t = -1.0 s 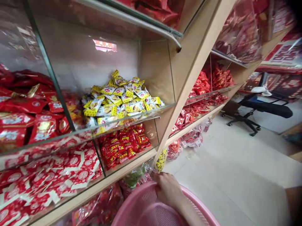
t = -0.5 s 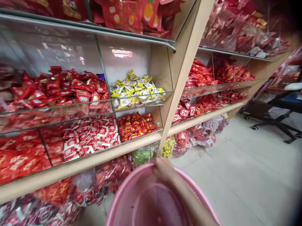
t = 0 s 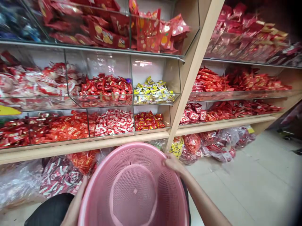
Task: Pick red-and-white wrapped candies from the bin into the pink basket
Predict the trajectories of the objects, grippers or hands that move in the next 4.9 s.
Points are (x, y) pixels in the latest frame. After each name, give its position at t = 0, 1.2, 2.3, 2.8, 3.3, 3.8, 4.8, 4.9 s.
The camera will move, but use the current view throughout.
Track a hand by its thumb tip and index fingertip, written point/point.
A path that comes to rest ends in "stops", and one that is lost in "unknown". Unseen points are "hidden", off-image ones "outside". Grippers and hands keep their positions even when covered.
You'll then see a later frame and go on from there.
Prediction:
pink plastic basket: (135, 188) (118, 158) (108, 171) (108, 173) (106, 176) (107, 174) stops
right hand: (164, 162)/(162, 162) (148, 152)/(147, 156) (120, 129)/(123, 130) (119, 130)/(119, 132) (106, 169)/(108, 169) (104, 175)/(106, 172) (113, 126)/(114, 127) (112, 125)/(114, 127)

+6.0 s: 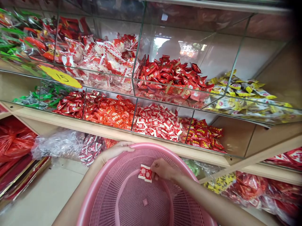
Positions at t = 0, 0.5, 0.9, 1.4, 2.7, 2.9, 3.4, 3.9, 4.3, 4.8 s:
right hand: (153, 169)/(152, 177) (153, 158)/(153, 163) (157, 125)/(156, 123) (159, 122)/(158, 124) (140, 162)/(139, 165) (142, 152)/(142, 155) (159, 123)/(163, 126) (157, 124)/(160, 131) (159, 133)/(160, 138) (146, 162)/(146, 164)

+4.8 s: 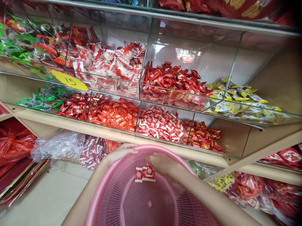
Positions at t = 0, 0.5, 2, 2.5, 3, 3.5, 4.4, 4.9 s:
red-and-white wrapped candy: (150, 170) (141, 171) stops
right hand: (150, 163)/(149, 165) (142, 161)/(142, 162) (154, 164)/(158, 171) (153, 166)/(154, 172) (163, 139)/(165, 143) (169, 134)/(171, 136) (158, 159)/(158, 163) (162, 166)/(164, 169)

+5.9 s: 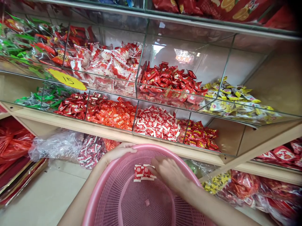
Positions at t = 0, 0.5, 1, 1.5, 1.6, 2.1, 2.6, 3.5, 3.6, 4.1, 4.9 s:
red-and-white wrapped candy: hidden hidden hidden (137, 150) (138, 161) (140, 170) stops
red-and-white wrapped candy: hidden hidden hidden hidden hidden hidden hidden hidden (154, 125) (150, 158) (159, 173)
right hand: (150, 166)/(154, 167) (144, 128)/(151, 135) (143, 129)/(149, 135) (144, 151)/(143, 157) (143, 164)/(145, 171) (142, 169)/(147, 177) (146, 161)/(153, 169) (153, 125)/(151, 128) (155, 125)/(153, 127) (155, 156)/(153, 159) (164, 168)/(161, 169)

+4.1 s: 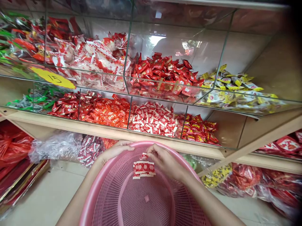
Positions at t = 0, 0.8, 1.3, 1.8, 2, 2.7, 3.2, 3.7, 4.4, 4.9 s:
red-and-white wrapped candy: (146, 156) (157, 170) (156, 172) stops
red-and-white wrapped candy: hidden hidden hidden hidden hidden (164, 136) (156, 164) (157, 167) stops
right hand: (151, 154)/(149, 157) (162, 165)/(158, 166) (158, 152)/(158, 155) (173, 128)/(173, 122) (172, 128)/(172, 123) (166, 143)/(165, 136) (161, 166)/(159, 162) (159, 166)/(159, 163) (161, 154)/(161, 156) (163, 124)/(161, 125)

